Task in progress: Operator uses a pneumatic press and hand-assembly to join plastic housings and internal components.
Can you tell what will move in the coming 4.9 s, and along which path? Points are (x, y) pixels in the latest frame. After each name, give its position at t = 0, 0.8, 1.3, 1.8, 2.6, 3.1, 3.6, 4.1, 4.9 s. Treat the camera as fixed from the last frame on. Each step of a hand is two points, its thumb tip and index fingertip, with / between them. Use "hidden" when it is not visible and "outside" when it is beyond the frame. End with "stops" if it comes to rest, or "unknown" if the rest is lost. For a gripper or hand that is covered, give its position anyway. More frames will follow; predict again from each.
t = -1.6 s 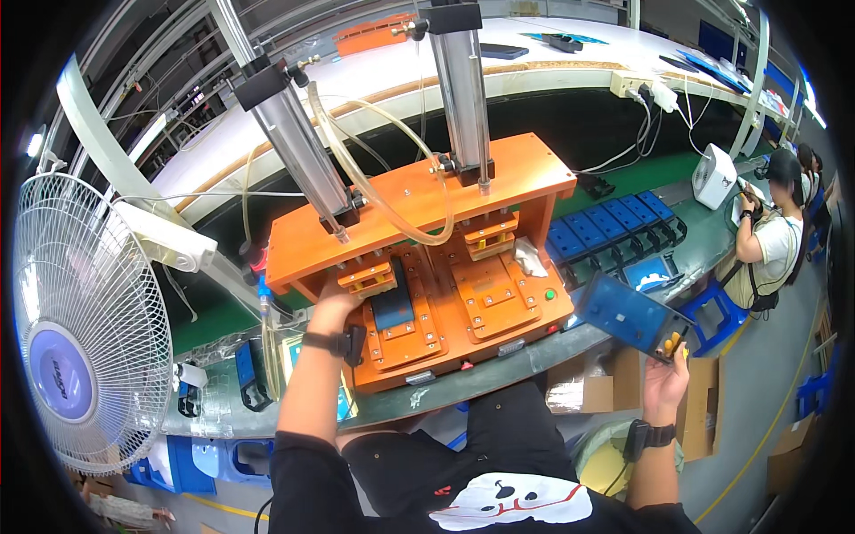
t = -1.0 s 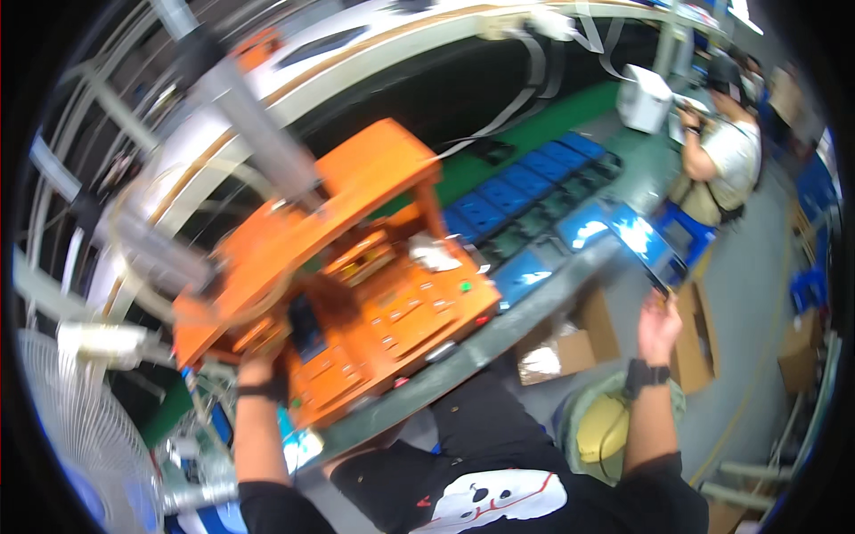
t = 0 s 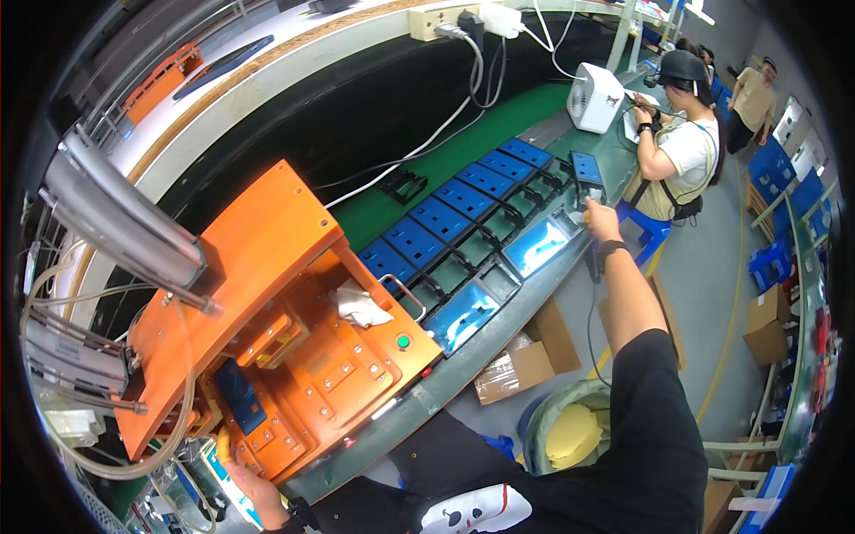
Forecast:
black plastic housing: (401, 184) (401, 184) (431, 250) (479, 354) (231, 422) (241, 432) stops
blue adhesive film sheet: hidden hidden hidden (260, 511) (260, 511) (260, 511) (260, 511) (266, 505) (211, 518)
left hand: (231, 464)/(225, 435) (233, 487)/(227, 460) (249, 480)/(233, 445) (240, 477)/(227, 443) (241, 461)/(218, 441) (244, 472)/(226, 452) (285, 486)/(258, 471) (298, 502)/(272, 499) (200, 529)/(189, 528)
right hand: (585, 197)/(584, 213) (406, 218)/(402, 201) (403, 213)/(394, 202) (530, 365)/(503, 340) (281, 459)/(263, 450) (297, 491)/(253, 471) (358, 514)/(349, 500) (316, 520)/(285, 498) (313, 516)/(292, 498)

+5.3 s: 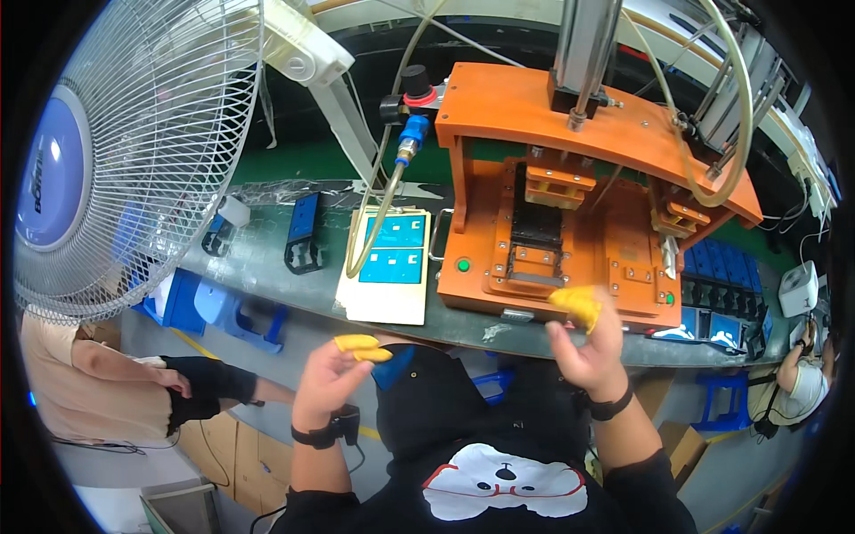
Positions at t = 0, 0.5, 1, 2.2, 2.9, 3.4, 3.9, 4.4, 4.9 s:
black plastic housing: (536, 235) (567, 252) (666, 367) (567, 368) (302, 295) (263, 279) (264, 267) (270, 255) (280, 246)
blue adhesive film sheet: (393, 366) (494, 292) (511, 215) (528, 215) stops
left hand: (369, 368)/(373, 342) (472, 266)/(476, 246) (494, 184)/(500, 156) (435, 338)/(440, 323) (314, 300)/(319, 304) (254, 300)/(260, 289) (245, 267)/(255, 269) (248, 267)/(248, 264) (277, 274)/(268, 262)
right hand: (549, 330)/(555, 298) (608, 297)/(612, 279) (708, 405)/(710, 383) (634, 392)/(614, 383) (371, 367)/(371, 357) (390, 351)/(399, 348) (410, 367)/(422, 361) (453, 359)/(456, 344) (516, 376)/(511, 356)

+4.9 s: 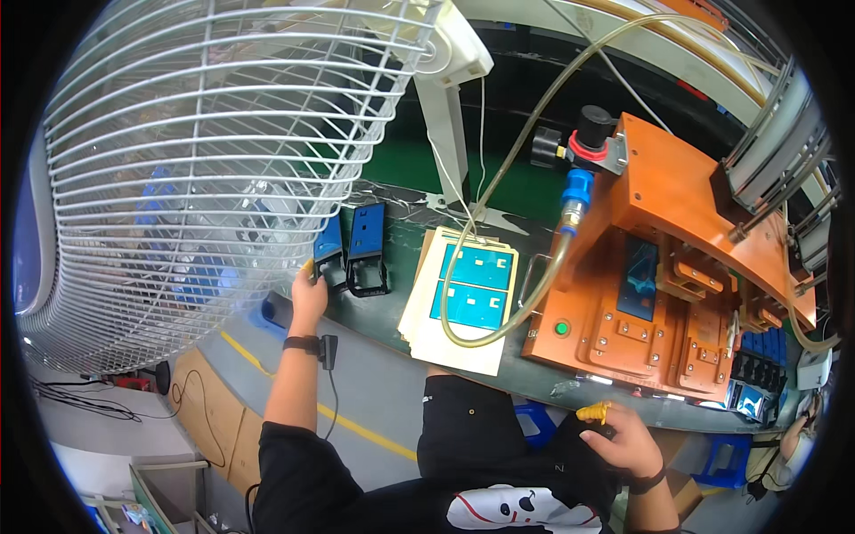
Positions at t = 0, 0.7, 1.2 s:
black plastic housing: (327, 247) (343, 227) (357, 215)
left hand: (321, 279)/(311, 263) (345, 265)/(331, 255) (353, 247)/(339, 236)
right hand: (584, 439)/(583, 418) (594, 438)/(599, 424) (688, 437)/(688, 425)

